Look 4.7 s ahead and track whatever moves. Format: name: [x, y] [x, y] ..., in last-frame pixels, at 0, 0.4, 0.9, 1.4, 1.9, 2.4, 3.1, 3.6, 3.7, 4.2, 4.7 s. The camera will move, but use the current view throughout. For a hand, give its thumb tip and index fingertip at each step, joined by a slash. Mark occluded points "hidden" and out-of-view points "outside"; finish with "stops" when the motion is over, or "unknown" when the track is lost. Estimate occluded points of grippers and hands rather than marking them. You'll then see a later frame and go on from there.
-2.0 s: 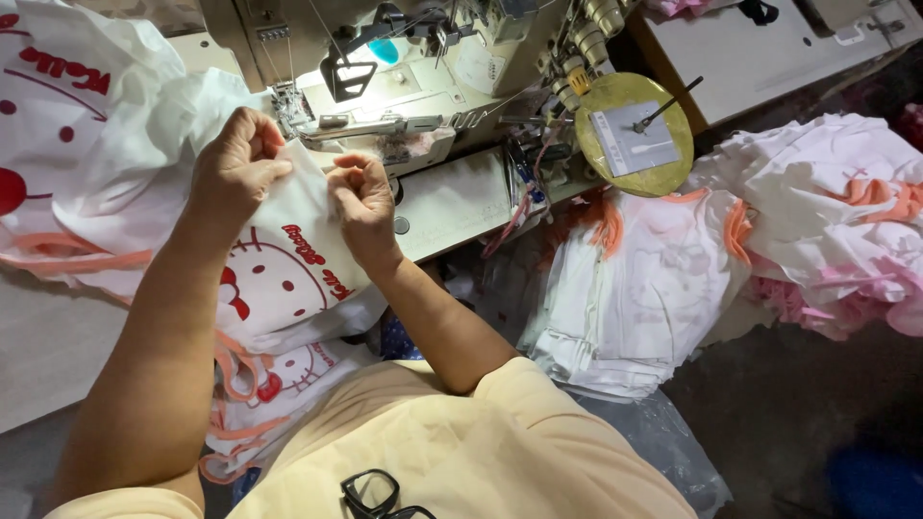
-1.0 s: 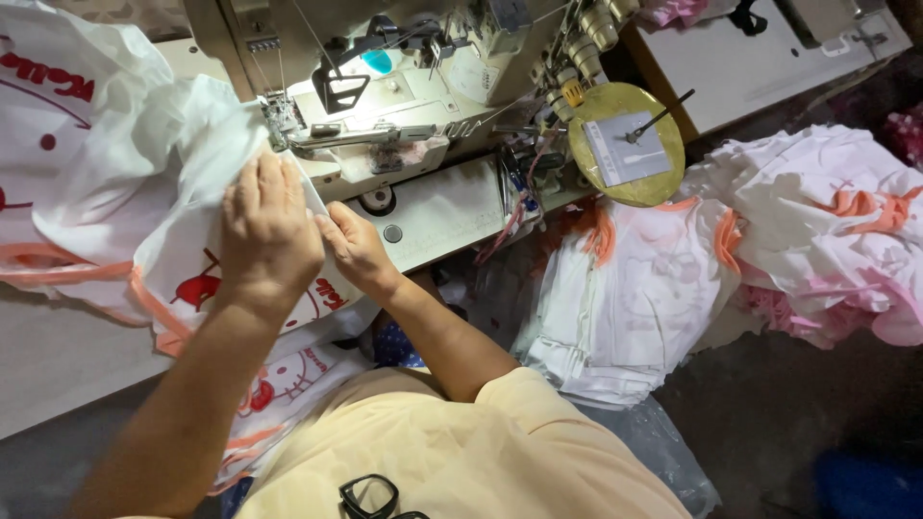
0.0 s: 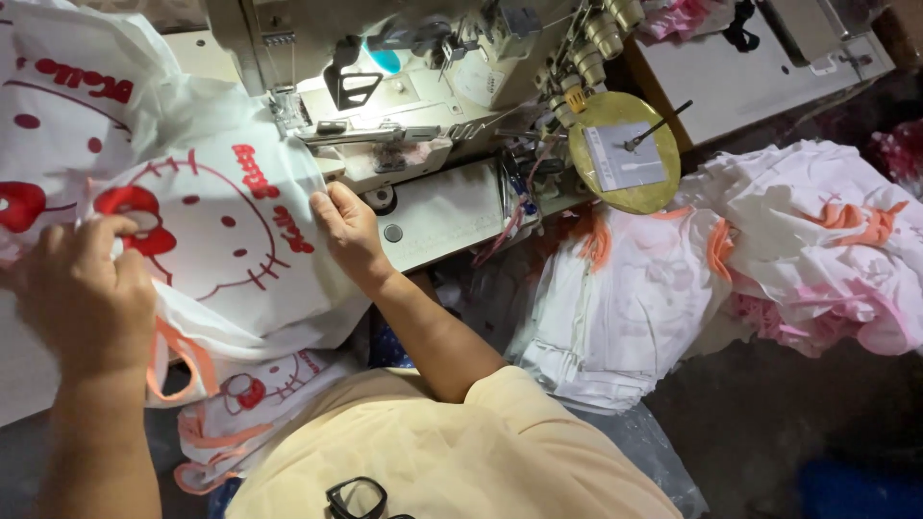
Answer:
white Hello Kitty top with orange trim: [209, 238] [208, 197] [208, 168] [210, 187] [209, 191] [214, 178] [196, 140] [189, 124] [159, 127] [149, 211] [149, 211]
left hand: [118, 252]/[130, 230] [113, 179]/[126, 144] [253, 268]/[258, 244] [249, 305]/[257, 290] [248, 333]/[261, 265] [225, 305]/[232, 241] [312, 210]/[314, 177] [267, 182]/[274, 162] [184, 155]/[172, 134] [185, 223]/[185, 184] [149, 395]/[160, 360]
right hand: [317, 195]/[334, 221] [318, 197]/[332, 221] [317, 189]/[320, 215] [319, 190]/[313, 209] [320, 195]/[318, 214] [316, 195]/[333, 219] [316, 192]/[324, 218] [324, 200]/[327, 223] [365, 230]/[361, 244] [403, 277]/[397, 285] [329, 354]/[326, 354]

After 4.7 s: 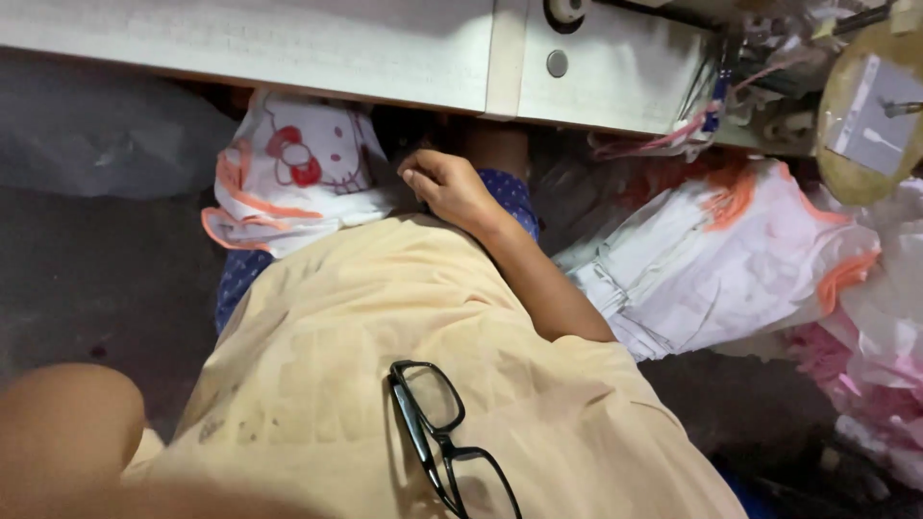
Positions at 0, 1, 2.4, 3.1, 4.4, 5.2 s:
white Hello Kitty top with orange trim: [303, 170] [333, 136] outside outside outside outside
left hand: [221, 116]/[244, 76] [168, 104]/[164, 72] outside outside [341, 22]/[450, 20] [376, 79]/[408, 72]
right hand: [405, 174]/[401, 172] [481, 140]/[470, 135] outside outside outside outside

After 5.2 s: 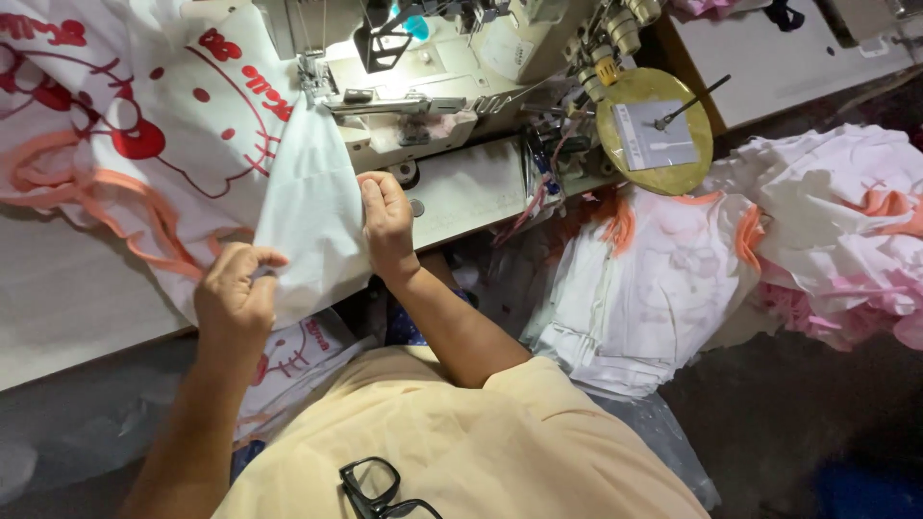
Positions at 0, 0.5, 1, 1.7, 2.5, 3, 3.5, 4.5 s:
white Hello Kitty top with orange trim: [224, 159] [212, 151] [207, 117] [184, 98] [206, 127] [59, 207] hidden hidden
white Hello Kitty top with orange trim: [296, 368] [296, 368] [296, 368] [296, 368] [296, 368] [296, 368] [278, 365] [293, 346]
left hand: [268, 283]/[285, 269] [257, 245]/[273, 231] [218, 173]/[235, 152] [339, 177]/[340, 142] [135, 145]/[128, 105] [29, 228]/[40, 215] [259, 415]/[256, 411] [259, 352]/[263, 356]
right hand: [369, 183]/[355, 186] [347, 170]/[341, 183] [337, 163]/[344, 187] [340, 157]/[352, 188] [295, 227]/[289, 218] [113, 218]/[134, 192] [311, 377]/[297, 374] [279, 357]/[281, 364]

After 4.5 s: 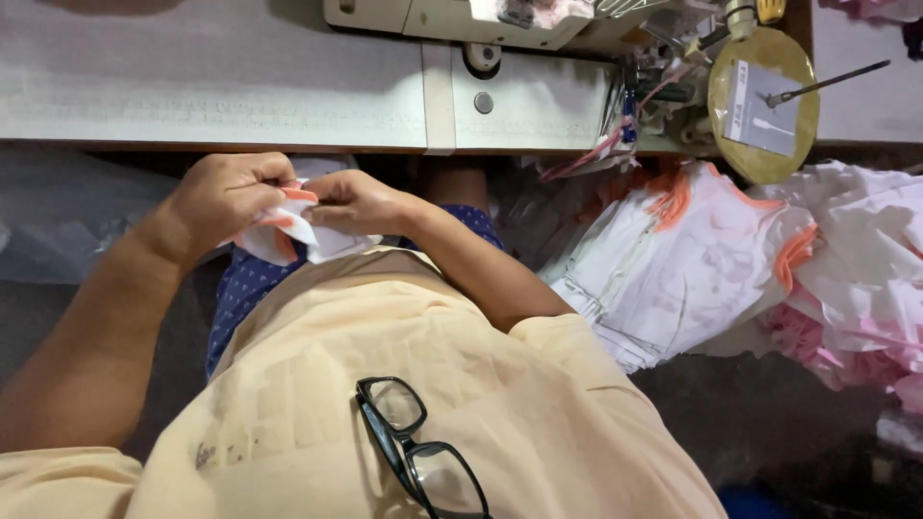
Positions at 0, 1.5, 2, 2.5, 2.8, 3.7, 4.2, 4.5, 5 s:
white Hello Kitty top with orange trim: [310, 216] [308, 96] [303, 94] [305, 107] [278, 71] [317, 37] outside outside outside
left hand: [282, 203]/[285, 211] outside outside outside [424, 5]/outside [246, 35]/[265, 13] outside [323, 114]/[338, 103] [305, 126]/[348, 87]
right hand: [302, 217]/[301, 226] outside [446, 7]/outside [427, 6]/[414, 24] [427, 34]/[412, 50] [442, 9]/[444, 50] [436, 17]/[438, 52] [436, 17]/[421, 40] [434, 21]/[423, 42]

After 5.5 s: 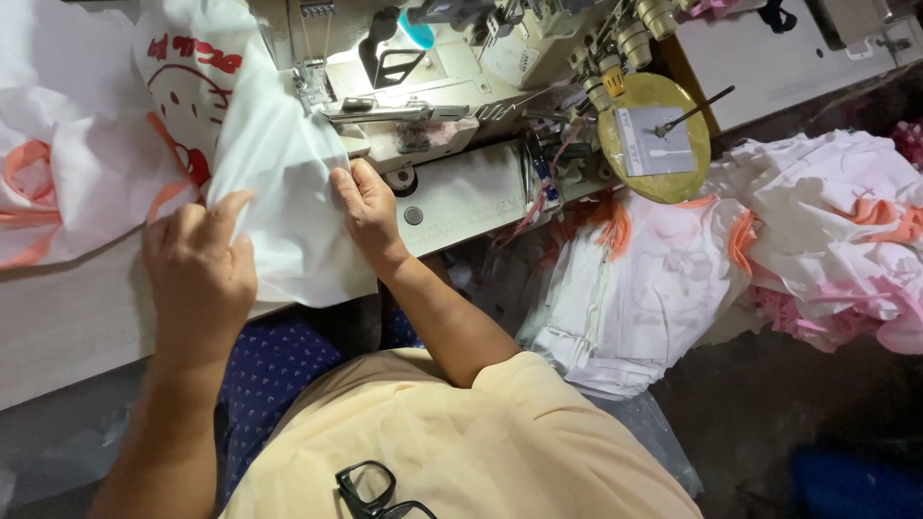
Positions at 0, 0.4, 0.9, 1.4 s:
white Hello Kitty top with orange trim: [252, 151] [238, 129] [212, 107] [193, 122]
left hand: [230, 235]/[247, 193] [170, 161]/[199, 129] [318, 179]/[323, 149] [125, 140]/[48, 112]
right hand: [337, 171]/[346, 196] [336, 171]/[342, 196] [333, 162]/[331, 193] [314, 220]/[316, 238]

